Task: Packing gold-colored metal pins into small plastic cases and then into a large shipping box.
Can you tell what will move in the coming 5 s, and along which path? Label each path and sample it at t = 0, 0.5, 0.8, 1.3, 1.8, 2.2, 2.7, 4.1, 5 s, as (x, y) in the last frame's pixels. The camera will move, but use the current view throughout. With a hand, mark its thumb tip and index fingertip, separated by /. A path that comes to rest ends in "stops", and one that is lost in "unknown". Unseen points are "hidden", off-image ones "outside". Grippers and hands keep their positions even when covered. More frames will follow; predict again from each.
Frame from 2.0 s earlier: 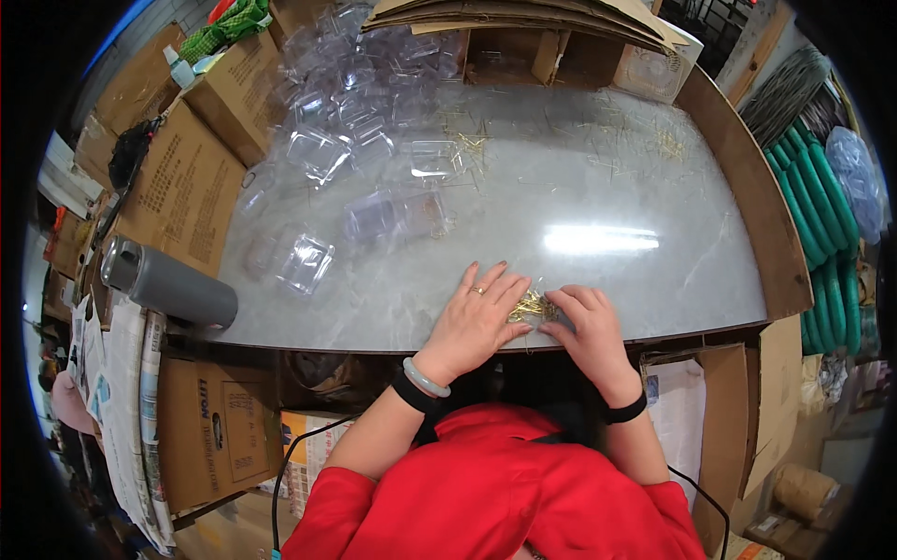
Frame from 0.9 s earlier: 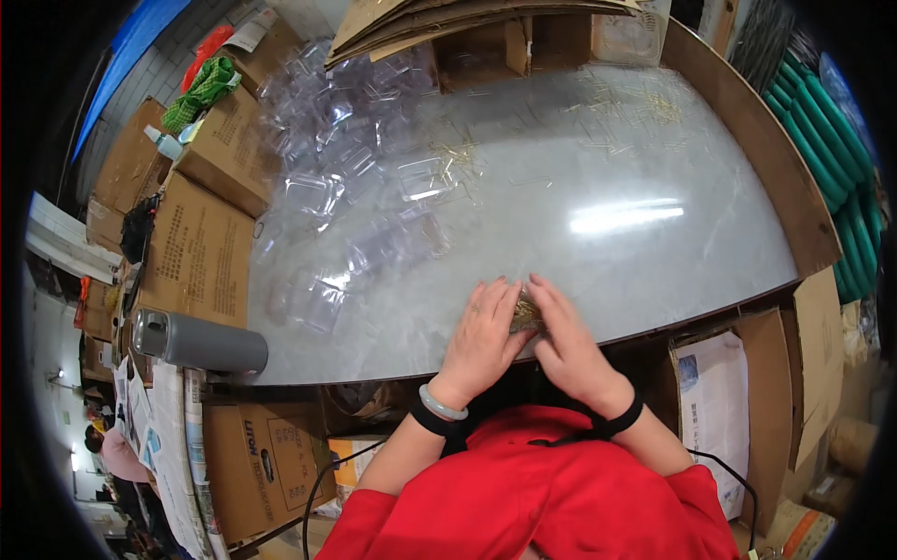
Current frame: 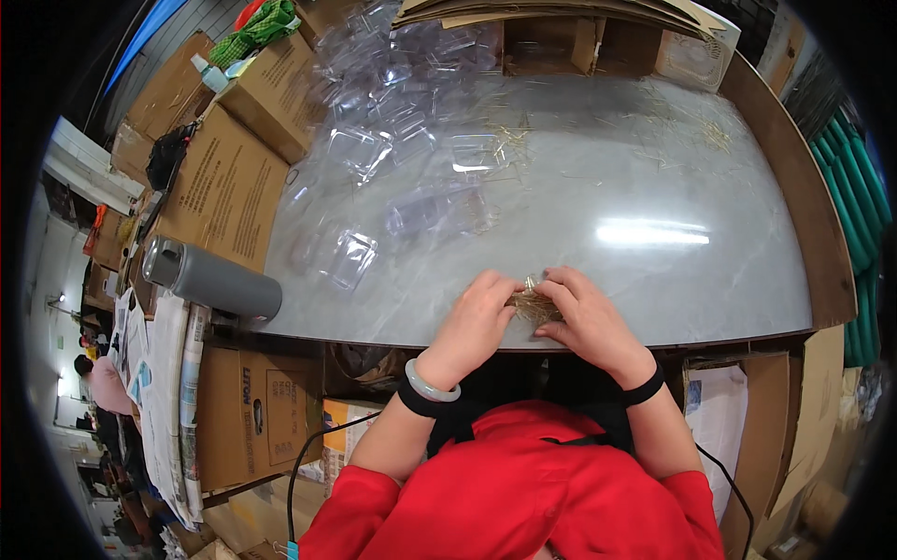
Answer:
bunch of gold pins: (531, 304) (532, 302) (548, 306) (551, 306) (549, 304) (570, 303) (585, 306) (574, 307) (546, 302)
left hand: (512, 314)/(518, 285) (532, 320)/(535, 274) (534, 315)/(532, 286) (538, 325)/(539, 277) (540, 313)/(537, 279) (557, 337)/(556, 267) (573, 328)/(581, 286) (565, 325)/(570, 284) (540, 323)/(544, 285)
right hand: (540, 330)/(540, 288) (549, 323)/(542, 295) (555, 328)/(553, 291) (560, 327)/(558, 283) (556, 325)/(552, 288) (569, 321)/(570, 277) (608, 325)/(612, 315) (585, 326)/(600, 269) (557, 334)/(555, 289)

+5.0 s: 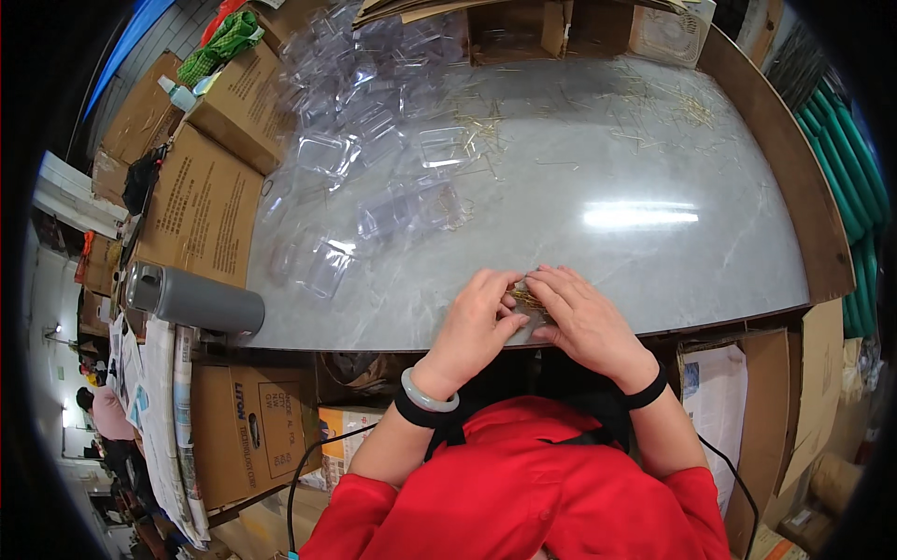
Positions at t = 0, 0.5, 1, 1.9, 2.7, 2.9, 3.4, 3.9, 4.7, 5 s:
bunch of gold pins: (524, 297) (532, 293) (543, 285) (527, 295) (509, 307) (527, 310) (538, 308) (537, 307) (535, 310) (529, 312)
clear plastic case: (328, 267) (328, 267) (359, 281) (512, 378) (508, 299) (525, 308) (542, 306) (540, 307) (538, 309) (533, 310)
left hand: (520, 318)/(521, 279) (349, 286)/(338, 278) (335, 284)/(339, 294) (497, 379)/(496, 361) (512, 327)/(492, 264) (529, 338)/(510, 269) (541, 334)/(521, 284) (543, 335)/(528, 286) stops
right hand: (539, 328)/(533, 282) (558, 307)/(542, 277) (556, 302)/(550, 265) (553, 303)/(538, 277) (536, 317)/(519, 291) (530, 327)/(529, 270) (569, 324)/(579, 271) (568, 295)/(567, 279) (559, 307)/(565, 302) (548, 325)/(552, 297)

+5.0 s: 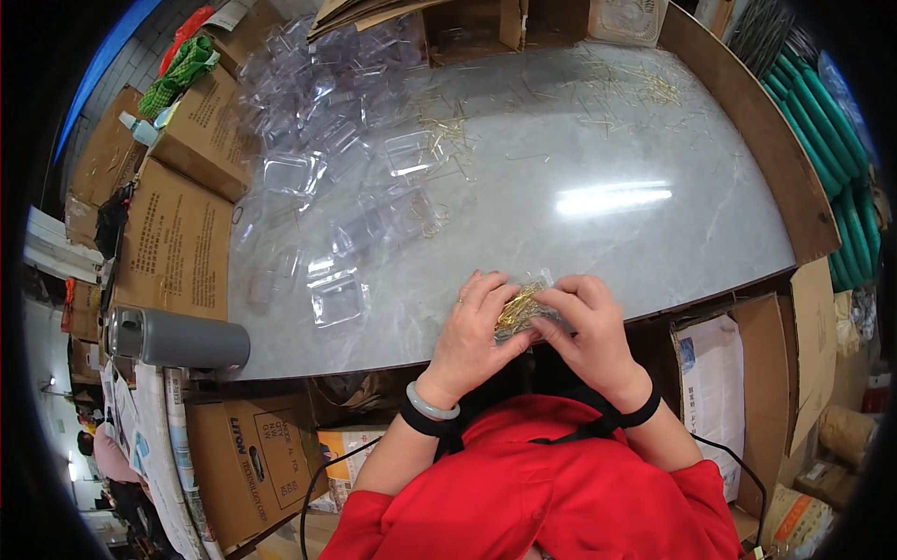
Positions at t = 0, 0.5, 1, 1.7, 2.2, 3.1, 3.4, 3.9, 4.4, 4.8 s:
bunch of gold pins: (519, 309) (525, 317) (520, 317) (542, 291) (553, 298) (544, 306) (543, 310) (542, 308) (544, 309) (537, 316)
clear plastic case: (523, 307) (525, 315) (525, 312) (545, 291) (556, 298) (547, 305) (546, 307) stops
left hand: (529, 333)/(516, 288) (533, 338)/(524, 296) (534, 339)/(521, 296) (545, 326)/(512, 274) (559, 330)/(540, 273) (550, 329)/(540, 285) stops
right hand: (540, 320)/(541, 292) (547, 296)/(544, 272) (545, 310)/(547, 297) (550, 333)/(555, 324) (575, 262)/(575, 252) (574, 295)/(583, 292) (583, 302)/(590, 298) (567, 325)/(573, 313) (573, 318)/(581, 309) (562, 319)/(558, 292)

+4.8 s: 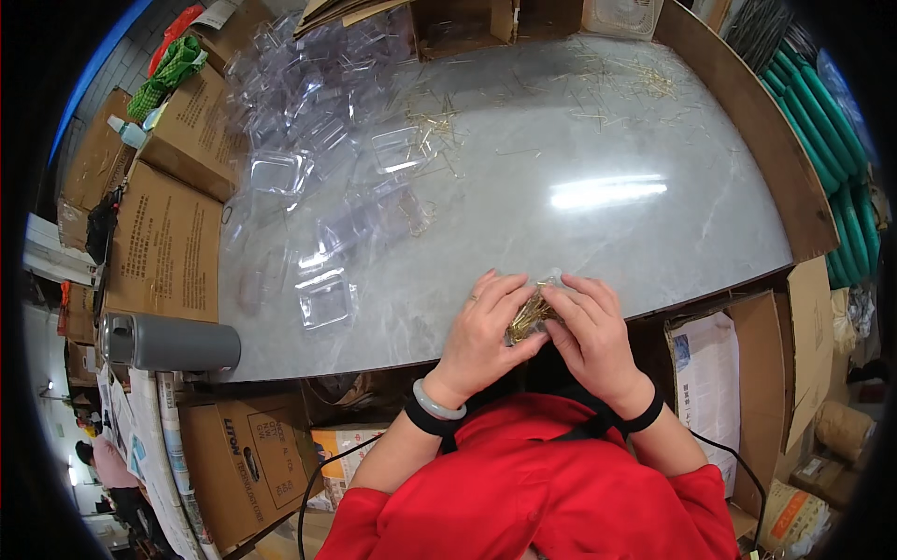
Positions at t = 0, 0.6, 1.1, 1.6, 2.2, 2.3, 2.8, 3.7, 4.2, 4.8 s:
bunch of gold pins: (528, 315) (494, 298) (455, 291) (457, 280) (445, 284) (443, 285) (442, 289) (450, 293) stops
clear plastic case: (531, 309) (500, 298) (459, 289) (462, 274) (448, 275) (445, 276) (445, 283) (452, 290) (456, 290) (451, 282)
loose gold pins: (650, 81) (650, 81) (650, 81) (641, 81) (599, 88) (590, 113) (551, 162) stops
left hand: (538, 334)/(531, 288) (486, 325)/(470, 289) (457, 323)/(434, 294) (454, 329)/(432, 301) (446, 350)/(425, 323) (447, 346)/(425, 317) (459, 333)/(428, 309) (458, 322)/(434, 294) stops
right hand: (554, 318)/(549, 291) (637, 239)/(648, 193) (720, 158)/(738, 154) (659, 110)/(666, 93) (606, 96)/(608, 70) (574, 123)/(565, 90) (686, 102)/(698, 95) (705, 219)/(719, 197) (729, 181)/(744, 176) (660, 144)/(662, 124)

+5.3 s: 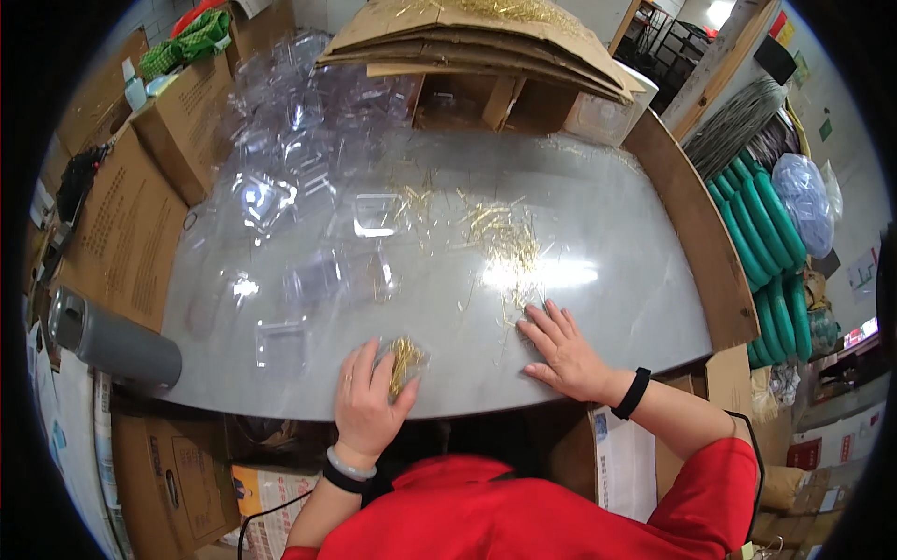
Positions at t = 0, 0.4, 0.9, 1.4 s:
left hand: (411, 381)/(389, 354) (421, 386)/(380, 338) (438, 423)/(437, 396) (483, 407)/(454, 340)
right hand: (524, 372)/(522, 322) (496, 330)/(509, 294) (482, 352)/(490, 323) (471, 351)/(478, 315)

